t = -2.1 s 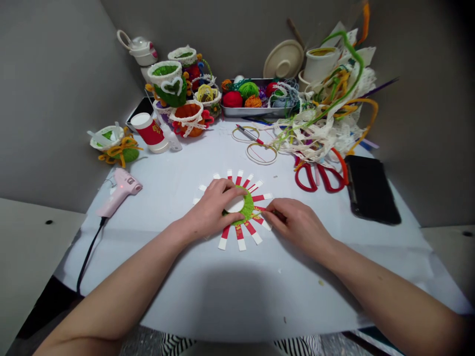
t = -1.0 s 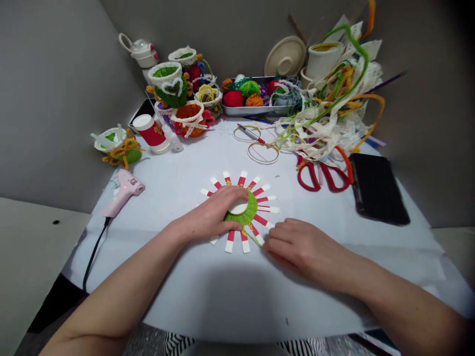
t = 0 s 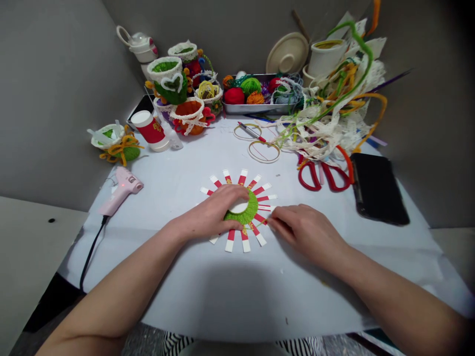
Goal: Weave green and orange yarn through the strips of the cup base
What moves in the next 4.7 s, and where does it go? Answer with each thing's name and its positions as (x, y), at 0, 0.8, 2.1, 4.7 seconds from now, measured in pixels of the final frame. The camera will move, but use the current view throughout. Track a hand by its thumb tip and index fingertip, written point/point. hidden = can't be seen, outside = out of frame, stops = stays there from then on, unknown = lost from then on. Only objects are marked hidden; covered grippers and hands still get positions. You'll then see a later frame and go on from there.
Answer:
loose green yarn strand: (262, 222) (259, 218) (258, 234) (269, 185)
left hand: (245, 227)/(255, 203) (239, 208)/(253, 200) (248, 229)/(248, 206) (245, 221)/(249, 206)
right hand: (271, 217)/(277, 227) (267, 215)/(268, 223) (272, 238)/(277, 249) (283, 103)/(295, 83)

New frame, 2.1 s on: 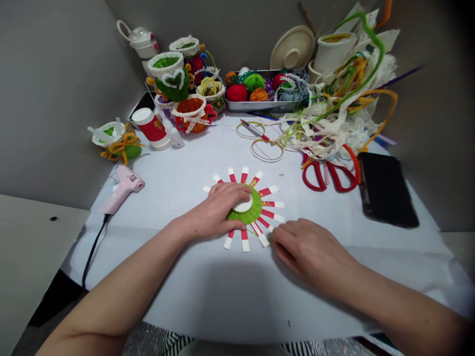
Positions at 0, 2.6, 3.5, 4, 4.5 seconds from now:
loose green yarn strand: (260, 234) (273, 186) (274, 167) (276, 175) (270, 172)
left hand: (250, 230)/(251, 206) (247, 221)/(251, 207) (246, 219)/(252, 207) (247, 216)/(250, 195) (264, 161)/(252, 156)
right hand: (275, 239)/(280, 250) (289, 99)/(302, 79) (288, 130)/(297, 136) (277, 129)/(283, 132) (261, 153)/(266, 150)

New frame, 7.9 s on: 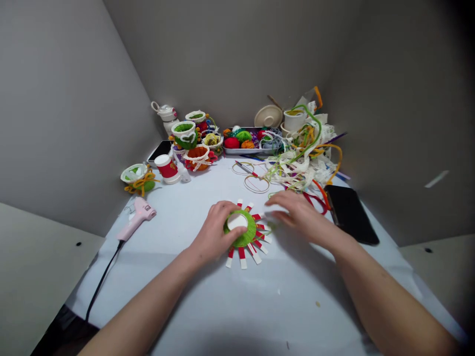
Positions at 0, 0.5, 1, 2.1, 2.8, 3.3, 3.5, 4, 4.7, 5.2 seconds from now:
loose green yarn strand: (278, 203) (280, 205) (280, 206) (278, 215) (283, 217) (283, 217) (283, 213) (283, 214) (282, 215) (279, 216)
left hand: (243, 226)/(243, 211) (241, 235)/(244, 220) (238, 236)/(246, 223) (231, 237)/(244, 225) (238, 253)/(245, 225) (240, 257)/(245, 224) (240, 247)/(245, 226) (228, 231)/(244, 223) (232, 234)/(242, 228) (232, 235)/(240, 230)
right hand: (271, 213)/(267, 210) (255, 237)/(259, 244) (255, 238)/(250, 242) (254, 257)/(254, 266) (255, 269)/(262, 281) (265, 258)/(266, 272) (258, 244)/(260, 251) (251, 241)/(250, 244) (252, 247)/(244, 250) (251, 263)/(257, 275)

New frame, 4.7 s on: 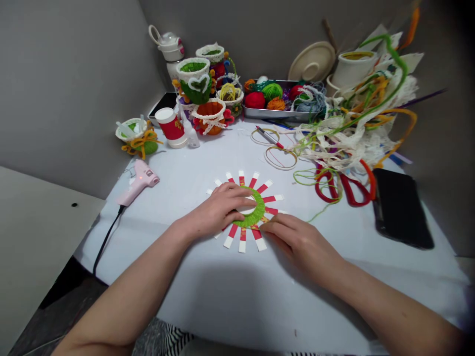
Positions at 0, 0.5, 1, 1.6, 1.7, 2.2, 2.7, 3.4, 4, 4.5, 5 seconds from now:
loose green yarn strand: (315, 200) (312, 200) (310, 198) (308, 190) (309, 190) (310, 195) (311, 200) (310, 194) (311, 196) (313, 201) (311, 205)
left hand: (245, 213)/(258, 208) (245, 214)/(255, 210) (245, 215)/(255, 210) (254, 221)/(251, 204) (253, 217)/(251, 201) (238, 210)/(247, 210) (247, 230)/(244, 215) (245, 230)/(244, 216) (245, 215)/(253, 193) (239, 221)/(252, 201) (250, 234)/(256, 202)
right hand: (269, 232)/(258, 232) (266, 250)/(270, 261) (277, 242)/(279, 254) (273, 217)/(273, 224) (273, 217)/(273, 224) (273, 232)/(267, 237) (272, 247)/(275, 258) (273, 218)/(276, 226) (272, 219)/(270, 223) (274, 237)/(273, 247) (276, 251)/(280, 266)

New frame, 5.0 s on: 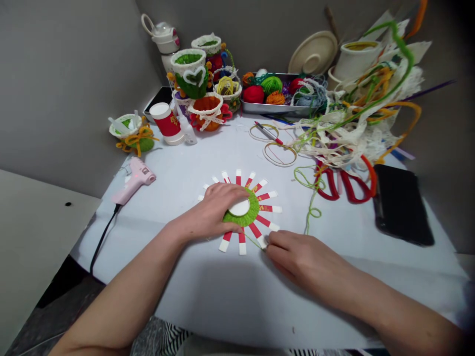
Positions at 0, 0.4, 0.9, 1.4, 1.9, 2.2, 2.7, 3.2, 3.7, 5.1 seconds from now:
loose green yarn strand: (311, 203) (311, 193) (312, 191) (311, 193) (311, 196) (311, 198) (312, 189) (312, 189) (310, 190) (308, 189)
left hand: (249, 232)/(255, 200) (246, 231)/(254, 200) (250, 225)/(251, 194) (226, 207)/(248, 200) (239, 221)/(249, 200) (239, 222)/(249, 200) (241, 223)/(250, 199) (238, 213)/(248, 191) (233, 216)/(247, 193) (248, 220)/(249, 191)
right hand: (274, 250)/(278, 264) (272, 218)/(274, 227) (270, 213)/(274, 220) (268, 226)/(262, 230) (266, 241)/(267, 250) (269, 243)/(272, 255) (271, 210)/(269, 216) (268, 215)/(264, 218) (268, 228)/(265, 233) (271, 211)/(270, 218)

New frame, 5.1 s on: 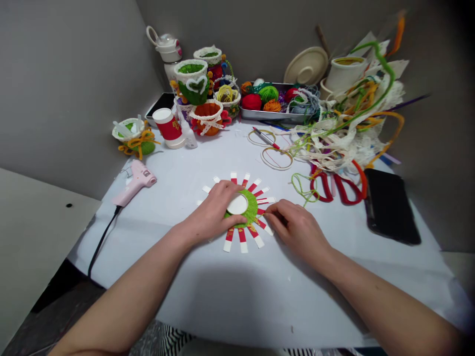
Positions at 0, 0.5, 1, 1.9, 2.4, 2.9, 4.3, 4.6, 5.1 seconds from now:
left hand: (247, 221)/(248, 193) (235, 215)/(251, 202) (243, 226)/(252, 200) (247, 219)/(249, 198) (229, 210)/(249, 201) (240, 222)/(251, 202) (245, 216)/(249, 196) (235, 213)/(252, 200) (242, 226)/(251, 201)
right hand: (269, 213)/(268, 219) (262, 227)/(262, 234) (266, 243)/(269, 255) (270, 211)/(271, 218) (265, 224)/(263, 227) (265, 234)/(265, 242) (268, 216)/(269, 223) (263, 226)/(263, 233) (266, 234)/(265, 242)

